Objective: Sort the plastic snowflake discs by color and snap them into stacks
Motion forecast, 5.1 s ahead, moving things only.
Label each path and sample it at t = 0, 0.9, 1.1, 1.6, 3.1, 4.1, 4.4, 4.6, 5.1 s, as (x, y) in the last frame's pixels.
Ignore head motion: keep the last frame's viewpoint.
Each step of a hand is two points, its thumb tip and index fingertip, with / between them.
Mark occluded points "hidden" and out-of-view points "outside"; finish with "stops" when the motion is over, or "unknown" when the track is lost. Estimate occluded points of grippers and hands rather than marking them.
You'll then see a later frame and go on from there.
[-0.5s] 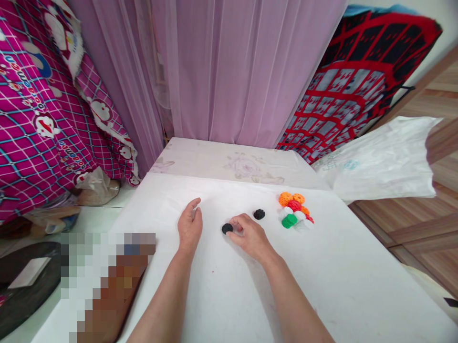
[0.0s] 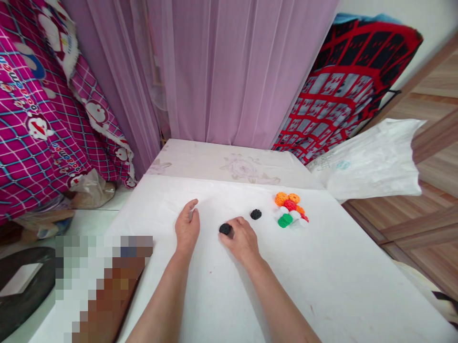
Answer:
stack of black discs: (225, 229) (259, 222) (259, 221) (258, 220) (258, 220) hidden hidden hidden hidden
pile of colorful snowflake discs: (291, 209) (291, 209) (291, 209) (291, 209) (285, 208) (238, 232) (234, 238) (238, 237) (239, 242)
left hand: (194, 210)/(197, 201) (194, 209)/(196, 201) (194, 209)/(196, 201) (199, 211)/(203, 203) (214, 234)/(213, 222) (219, 215)/(213, 202) (214, 200)/(204, 190) (231, 198)/(225, 192) (236, 293)/(239, 241)
right hand: (223, 234)/(224, 229) (256, 223)/(260, 224) (256, 223)/(260, 222) (264, 251)/(260, 244) (305, 189)/(291, 187) (221, 213)/(216, 203) (233, 227)/(228, 210) (265, 201)/(265, 196) (247, 245)/(246, 221)

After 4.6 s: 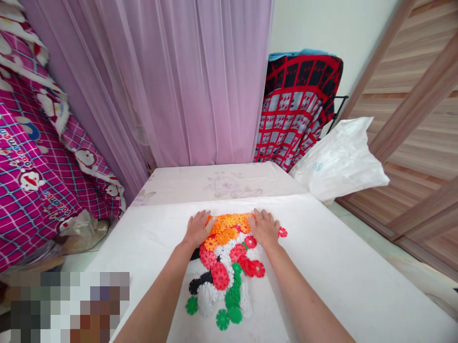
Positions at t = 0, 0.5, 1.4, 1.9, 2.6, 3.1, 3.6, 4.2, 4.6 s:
pile of colorful snowflake discs: (225, 259) (221, 266) (215, 245) (215, 242) (218, 256) (211, 268) (216, 251) (215, 253) (212, 257)
left hand: (213, 219)/(209, 212) (218, 328)/(218, 264) (206, 229)/(202, 216) (192, 216)/(194, 210) (215, 234)/(215, 222) outside/(193, 277) (204, 247)/(200, 228) (176, 240)/(165, 228) (207, 257)/(199, 230)
right hand: (248, 216)/(248, 210) (229, 267)/(227, 240) (216, 225)/(217, 223) (219, 202)/(215, 206) (219, 229)/(212, 226) (239, 342)/(225, 272) (218, 231)/(212, 222) (266, 220)/(270, 215) (225, 237)/(225, 222)

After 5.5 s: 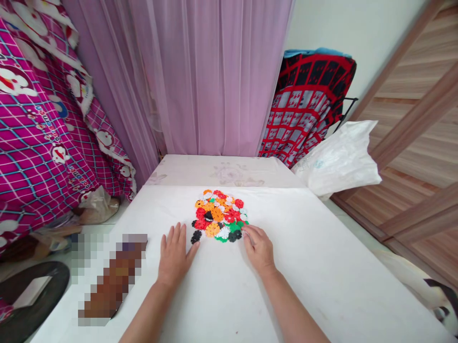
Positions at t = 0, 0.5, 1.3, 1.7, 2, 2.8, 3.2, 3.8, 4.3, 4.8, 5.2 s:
orange snowflake disc: hidden hidden (232, 236) (204, 254) (205, 256) (205, 256) hidden hidden hidden hidden hidden
orange snowflake disc: hidden hidden (211, 233) (211, 233) (211, 233) (212, 243) (204, 253) hidden hidden hidden hidden
stack of orange discs: hidden hidden hidden hidden hidden hidden (205, 256) (208, 231) (208, 239) stops
left hand: (197, 242)/(186, 225) (201, 244)/(196, 226) (186, 226)/(188, 218) (186, 227)/(188, 218) (185, 226)/(188, 218) (186, 227)/(189, 218) (187, 227)/(189, 218) (191, 229)/(193, 218) (197, 238)/(198, 222) (193, 231)/(197, 222) (191, 226)/(197, 218)
right hand: (246, 234)/(240, 228) (233, 237)/(228, 231) (231, 235)/(229, 233) (209, 254)/(205, 254) (213, 242)/(209, 242) (210, 248)/(209, 237) (203, 261)/(203, 251) (205, 235)/(205, 228) (206, 245)/(206, 239) (229, 228)/(227, 233) (206, 246)/(210, 236)

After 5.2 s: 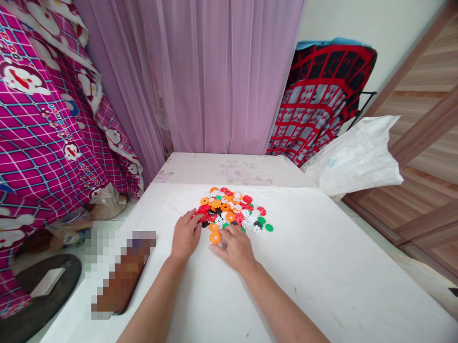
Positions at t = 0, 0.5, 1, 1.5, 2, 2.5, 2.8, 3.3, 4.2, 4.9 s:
stack of orange discs: (215, 237) (226, 238) (227, 237) (215, 234) stops
orange snowflake disc: (230, 216) (230, 216) (230, 216) (230, 216) (230, 216) (231, 219) (225, 223) (216, 233) hidden hidden
left hand: (199, 224)/(205, 216) (203, 237)/(215, 229) (207, 235)/(216, 229) (201, 236)/(210, 230) (206, 239)/(211, 233) (207, 240)/(210, 233) (208, 241)/(211, 234) (194, 230)/(201, 225) (190, 223)/(195, 218) (190, 221)/(197, 216)
right hand: (214, 244)/(218, 234) (226, 242)/(227, 236) (228, 241)/(230, 236) (215, 236)/(218, 232) (214, 239)/(218, 232) (229, 223)/(231, 215) (223, 228)/(225, 219) (213, 239)/(216, 230) (223, 222)/(222, 218) (227, 212)/(229, 207)

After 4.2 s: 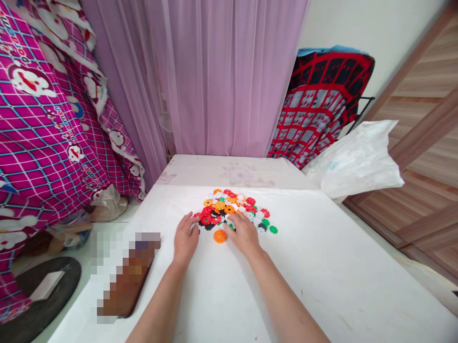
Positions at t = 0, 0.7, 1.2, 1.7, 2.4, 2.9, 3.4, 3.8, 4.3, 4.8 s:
stack of orange discs: (220, 236) (220, 236) (220, 236) (220, 236) (220, 236) (220, 237) (234, 232) (231, 234) stops
orange snowflake disc: (230, 210) (234, 207) (235, 209) (235, 208) (220, 234) hidden hidden hidden hidden hidden
right hand: (226, 224)/(226, 219) (231, 213)/(232, 208) (233, 212)/(233, 208) (233, 213)/(233, 207) (221, 240)/(219, 233) (218, 241)/(217, 229) (233, 236)/(233, 225) (228, 236)/(230, 227) (236, 228)/(234, 228) (230, 217)/(228, 208)

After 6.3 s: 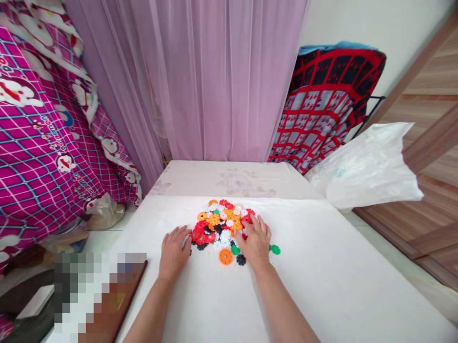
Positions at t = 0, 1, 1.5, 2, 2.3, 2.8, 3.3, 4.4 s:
orange snowflake disc: (238, 228) (236, 227) (237, 242) (226, 254) (226, 255) (226, 255) (226, 255) hidden
orange snowflake disc: hidden hidden hidden hidden hidden (235, 226) (236, 226) (227, 255)
right hand: (239, 230)/(241, 223) (235, 229)/(237, 224) (238, 249)/(239, 241) (229, 262)/(229, 252) (229, 262)/(229, 251) (236, 234)/(237, 228) (233, 227)/(236, 224) (228, 261)/(229, 250)

